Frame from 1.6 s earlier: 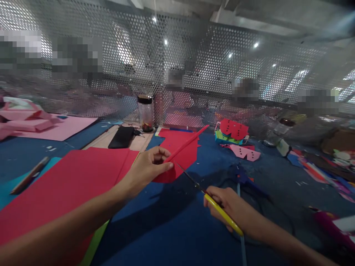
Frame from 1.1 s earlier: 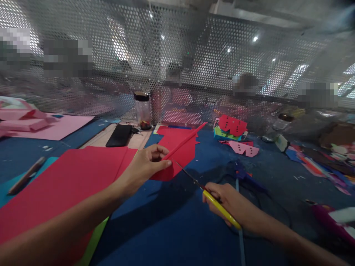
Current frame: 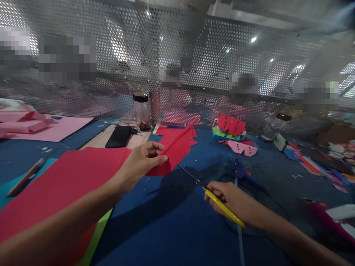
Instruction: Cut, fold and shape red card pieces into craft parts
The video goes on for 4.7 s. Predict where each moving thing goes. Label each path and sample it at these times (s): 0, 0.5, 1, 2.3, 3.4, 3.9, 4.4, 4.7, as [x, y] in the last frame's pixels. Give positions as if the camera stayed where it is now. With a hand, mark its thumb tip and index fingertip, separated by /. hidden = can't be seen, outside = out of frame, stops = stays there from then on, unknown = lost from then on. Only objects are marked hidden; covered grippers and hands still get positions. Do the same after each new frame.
scissors with red and yellow handles: [209, 192] [209, 156] [204, 147] stops
folded red card piece: [174, 151] [171, 149] [175, 154] [178, 163] [179, 164] [179, 164] [179, 165] [179, 169]
left hand: [171, 158]/[163, 150] [169, 156]/[161, 147] [171, 161]/[165, 153] [176, 168]/[170, 159] [175, 168]/[170, 159] [176, 169]/[171, 159] [175, 168]/[171, 160] [177, 171]/[174, 164]
right hand: [212, 207]/[210, 203] [212, 161]/[216, 157] [205, 150]/[207, 147] unknown

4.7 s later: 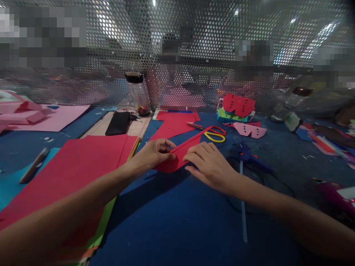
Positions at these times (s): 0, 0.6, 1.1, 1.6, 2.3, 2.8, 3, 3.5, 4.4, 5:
left hand: [179, 156]/[175, 148] [181, 158]/[181, 151] [175, 157]/[182, 152] [175, 156]/[182, 158] [178, 155]/[182, 157] [179, 154]/[182, 156] [177, 154]/[182, 155] [179, 156]/[181, 158] [180, 163]/[182, 161] [179, 163]/[183, 161]
right hand: [188, 167]/[186, 161] [189, 164]/[188, 162] [189, 162]/[188, 161] [188, 159]/[189, 160] stops

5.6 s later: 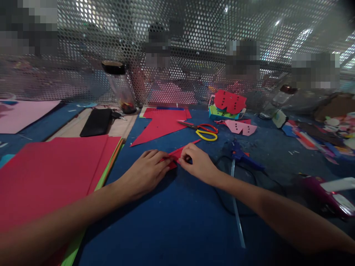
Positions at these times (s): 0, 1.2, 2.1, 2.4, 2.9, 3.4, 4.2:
right hand: [181, 160]/[183, 162] [181, 160]/[184, 162] [181, 160]/[184, 162] [182, 159]/[179, 159] [185, 160]/[175, 162] [187, 163]/[178, 165] [188, 163]/[179, 163]

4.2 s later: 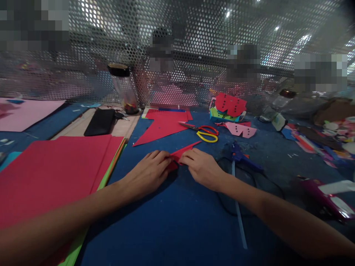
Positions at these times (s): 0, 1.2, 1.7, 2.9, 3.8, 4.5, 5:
folded red card piece: [175, 159] [175, 159] [176, 159] [172, 161] [177, 159] [179, 161] [182, 160]
right hand: [189, 163]/[180, 163] [189, 163]/[180, 165] [191, 162]/[182, 163] [184, 161]/[175, 160] [188, 154]/[183, 148] [186, 157]/[187, 157] [187, 155]/[187, 154]

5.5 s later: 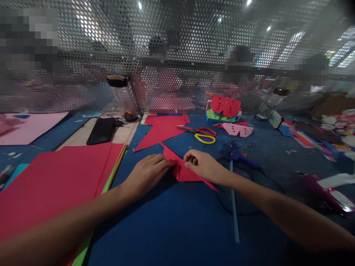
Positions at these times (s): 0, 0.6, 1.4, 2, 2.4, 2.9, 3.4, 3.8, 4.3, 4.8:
folded red card piece: [180, 168] [179, 174] stops
left hand: [169, 167]/[174, 164] [172, 168]/[171, 168] [170, 166]/[169, 169] [170, 166]/[168, 169] [169, 165]/[167, 169] [169, 166]/[167, 168] [170, 166]/[173, 167] [170, 171]/[172, 173] [168, 171]/[172, 172] [166, 177]/[175, 174]
right hand: [187, 163]/[185, 163] [180, 164]/[179, 165] [177, 166]/[179, 166] [176, 166]/[179, 166] [177, 165]/[180, 166] [178, 166]/[180, 166] [180, 167]/[179, 165] [180, 167]/[179, 165] [180, 167]/[179, 165] [178, 166]/[180, 165]

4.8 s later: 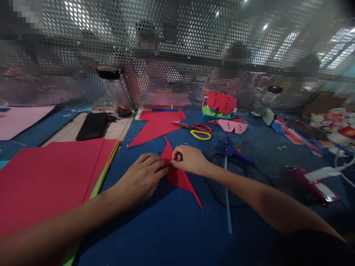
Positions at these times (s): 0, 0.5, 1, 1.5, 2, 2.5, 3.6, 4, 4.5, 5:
left hand: [161, 173]/[170, 170] [161, 169]/[168, 169] [158, 174]/[170, 171] [158, 180]/[169, 174] [157, 182]/[169, 173] [156, 176]/[168, 168] [155, 174]/[168, 167] [154, 173]/[167, 167] stops
right hand: [173, 162]/[175, 161] [175, 163]/[175, 161] [175, 162]/[175, 161] [175, 164]/[174, 161] [175, 161]/[175, 161] [175, 162]/[175, 161] [176, 161]/[175, 160] [176, 161]/[175, 161] [176, 160]/[175, 159] [176, 165]/[183, 163]

